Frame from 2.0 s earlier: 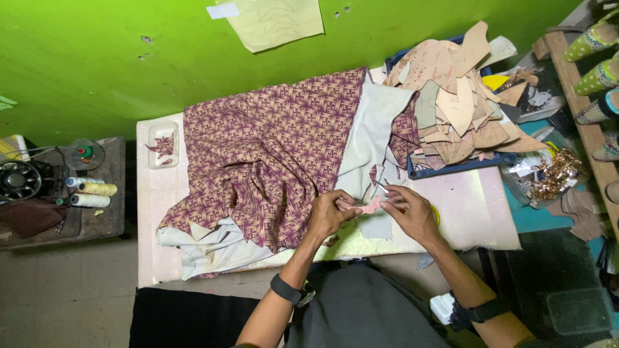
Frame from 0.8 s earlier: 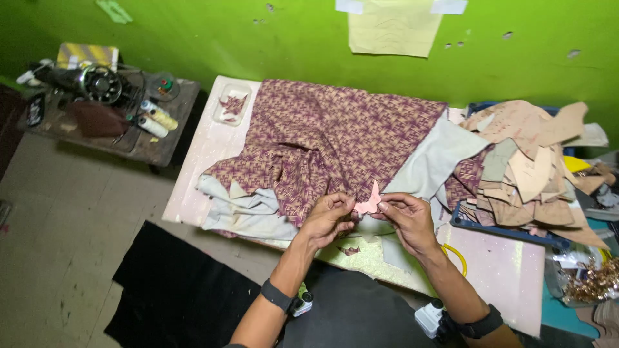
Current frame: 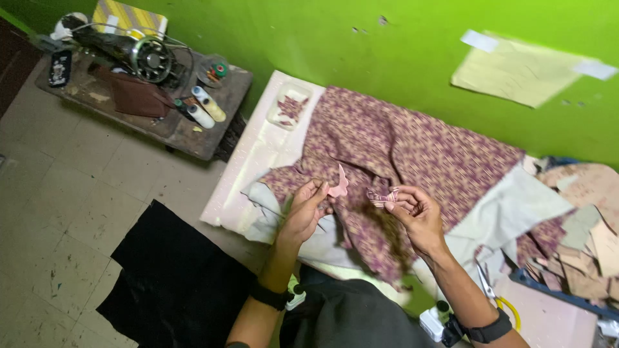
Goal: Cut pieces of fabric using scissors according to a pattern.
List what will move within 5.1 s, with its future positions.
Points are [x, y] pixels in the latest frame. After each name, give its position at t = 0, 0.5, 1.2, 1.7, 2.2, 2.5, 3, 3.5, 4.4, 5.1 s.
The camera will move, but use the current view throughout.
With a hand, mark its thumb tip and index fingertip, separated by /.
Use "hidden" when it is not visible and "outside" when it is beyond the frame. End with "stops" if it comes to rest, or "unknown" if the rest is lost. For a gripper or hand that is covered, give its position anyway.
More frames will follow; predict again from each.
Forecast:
pink paper pattern piece: [339, 187] [345, 175] [353, 178] [380, 194] hidden hidden hidden hidden hidden hidden
large purple patterned fabric: [392, 164] [392, 164] [392, 164] [369, 137] [336, 152] [320, 158] [341, 156] [351, 154] [360, 155] [361, 156]
small purple fabric cutout: [381, 196] [386, 181] [250, 109] stops
left hand: [325, 185]/[327, 189] [332, 175]/[331, 176] [340, 178]/[335, 184] [338, 187]/[338, 200] [335, 197]/[335, 191] [295, 193]/[328, 171] [322, 205]/[325, 212] [309, 198]/[314, 196] [341, 196]/[356, 194] [333, 194]/[350, 191]
right hand: [390, 205]/[394, 190] [382, 177]/[383, 173] [363, 162]/[362, 153] [383, 181]/[387, 179] [365, 245]/[378, 207] [391, 185]/[388, 174] [477, 195]/[482, 181] [356, 238]/[381, 218] [366, 231]/[362, 208] [397, 234]/[394, 231]

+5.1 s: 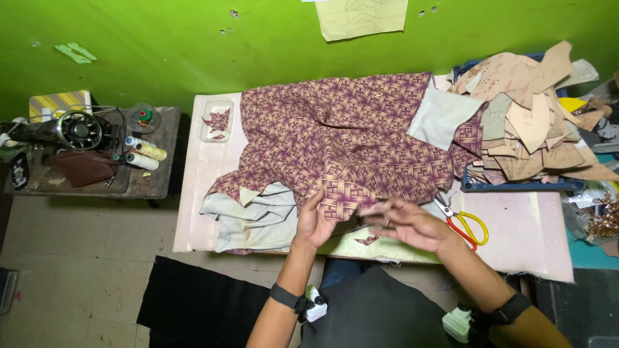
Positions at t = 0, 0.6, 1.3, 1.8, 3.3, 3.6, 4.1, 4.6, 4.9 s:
pink paper pattern piece: hidden [369, 211] [345, 206] [342, 214] [341, 211] [343, 211] [347, 212] [348, 216] [349, 216]
left hand: [318, 189]/[335, 182] [346, 203]/[352, 197] [324, 201]/[339, 201] [331, 204]/[339, 202] [331, 207]/[333, 199] [334, 208]/[336, 198] [338, 208]/[337, 198] stops
right hand: [391, 213]/[386, 210] [382, 218]/[379, 202] [360, 211]/[359, 204] [356, 220]/[352, 209] [367, 213]/[372, 209] [368, 206]/[353, 212] [362, 203]/[365, 192] [359, 207]/[359, 196] [360, 207]/[360, 195]

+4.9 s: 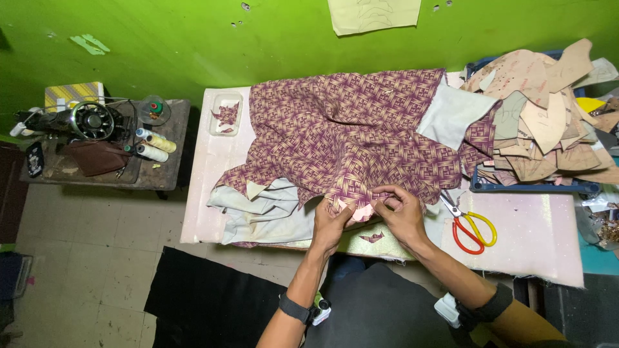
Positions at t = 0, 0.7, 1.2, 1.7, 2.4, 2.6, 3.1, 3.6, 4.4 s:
pink paper pattern piece: [361, 212] [358, 209] [356, 210] [354, 211] [345, 210] [340, 209] [340, 208] [339, 202] [343, 201]
scissors with red and yellow handles: [462, 220] [462, 220] [462, 220] [462, 220] [462, 220] [464, 216] [461, 215] [448, 227] [390, 239]
left hand: [353, 204]/[350, 193] [358, 209]/[348, 190] [358, 209]/[349, 190] [357, 209]/[350, 191] [359, 210]/[346, 190] [357, 210]/[345, 192] [357, 209]/[347, 190] [355, 200]/[341, 182] [359, 198]/[344, 183]
right hand: [372, 203]/[373, 190] [379, 201]/[381, 188] [376, 228]/[388, 197] [375, 212]/[373, 199] [401, 214]/[407, 198] [463, 227]/[470, 221] [471, 232]/[477, 223] [444, 244]/[445, 247] [393, 241]/[382, 255]

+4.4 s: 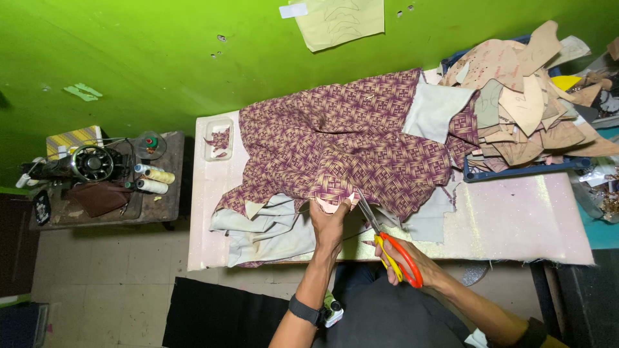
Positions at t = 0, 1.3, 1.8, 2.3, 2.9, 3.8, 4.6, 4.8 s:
pink paper pattern piece: [334, 206] [332, 206] [327, 210] [326, 217] [325, 218] [328, 222] stops
large purple patterned fabric: [334, 143] [330, 147] [330, 150] [327, 154] [325, 157] stops
scissors with red and yellow handles: [381, 237] [379, 233] [384, 238] [390, 247] stops
left hand: [348, 201]/[332, 188] [347, 201]/[330, 184] [342, 211]/[332, 187] [339, 224]/[335, 191] [339, 230]/[339, 195] [341, 241]/[345, 204] [344, 239]/[348, 201] [346, 239]/[349, 199]
right hand: [386, 240]/[378, 255] [384, 241]/[391, 257] [391, 244]/[397, 259] [403, 256]/[409, 264] [400, 259]/[410, 263] [396, 262]/[408, 265] [400, 266]/[409, 265] [395, 264]/[405, 261]

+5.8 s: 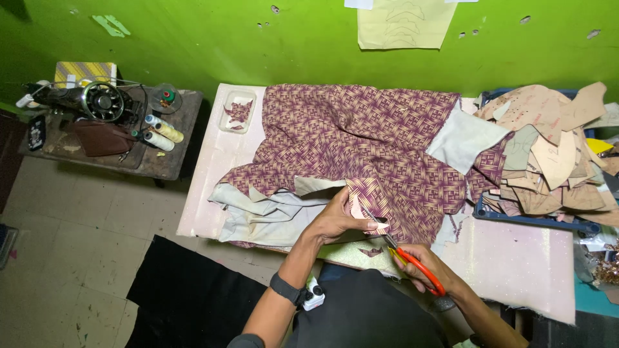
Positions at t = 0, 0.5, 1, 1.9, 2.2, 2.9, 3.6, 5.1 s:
pink paper pattern piece: [360, 213] [369, 214] [369, 215] [370, 222] [367, 228] [360, 231] [348, 202] [338, 135]
scissors with red and yellow handles: [398, 249] [398, 250] [395, 248] [400, 245] [402, 242] [404, 238] [460, 216] [406, 131]
small purple fabric cutout: hidden hidden hidden hidden hidden hidden [354, 198] [340, 127]
left hand: [374, 227]/[370, 188] [383, 229]/[380, 186] [382, 231]/[378, 183] [379, 242]/[381, 188] [373, 248]/[385, 196] [363, 252]/[387, 204] [363, 225]/[358, 177] [326, 131]/[335, 122]
right hand: [409, 268]/[405, 270] [406, 266]/[403, 271] [405, 265]/[400, 270] [411, 258]/[403, 267] [420, 252]/[408, 265] [426, 250]/[415, 258] [449, 230]/[462, 226] [367, 134]/[380, 136]

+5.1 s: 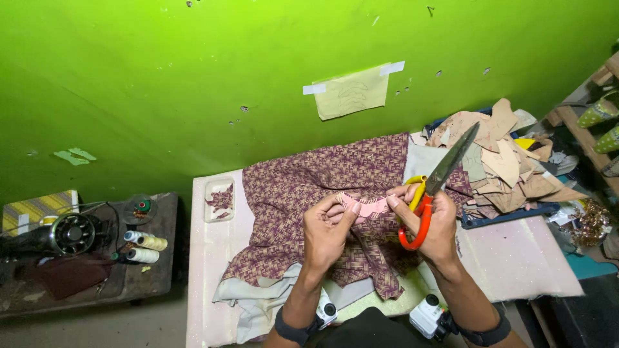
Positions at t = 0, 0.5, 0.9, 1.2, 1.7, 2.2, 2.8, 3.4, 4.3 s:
pink paper pattern piece: [367, 208] [339, 203] [335, 200] [341, 197] [335, 197] [339, 190] [340, 180] [326, 175] [334, 184]
scissors with red and yellow handles: [427, 190] [398, 189] [393, 180] [403, 177] [397, 187] [397, 191] [390, 196] [390, 215] [380, 244]
small purple fabric cutout: [366, 200] [339, 195] [334, 192] [340, 190] [341, 201] [342, 191] [336, 186] [321, 179] [330, 184]
left hand: [355, 207]/[358, 197] [327, 200]/[330, 189] [319, 194]/[323, 190] [326, 194]/[328, 185] [340, 202]/[331, 187] [347, 203]/[341, 190] [346, 198]/[342, 187] [336, 196]/[329, 181] [339, 205]/[327, 188]
right hand: [392, 200]/[406, 199] [365, 198]/[378, 193] [362, 193]/[376, 187] [370, 189]/[383, 183] [365, 199]/[380, 195] [365, 204]/[377, 198] [361, 205]/[373, 202] [370, 222]/[380, 214] [369, 252]/[371, 245]

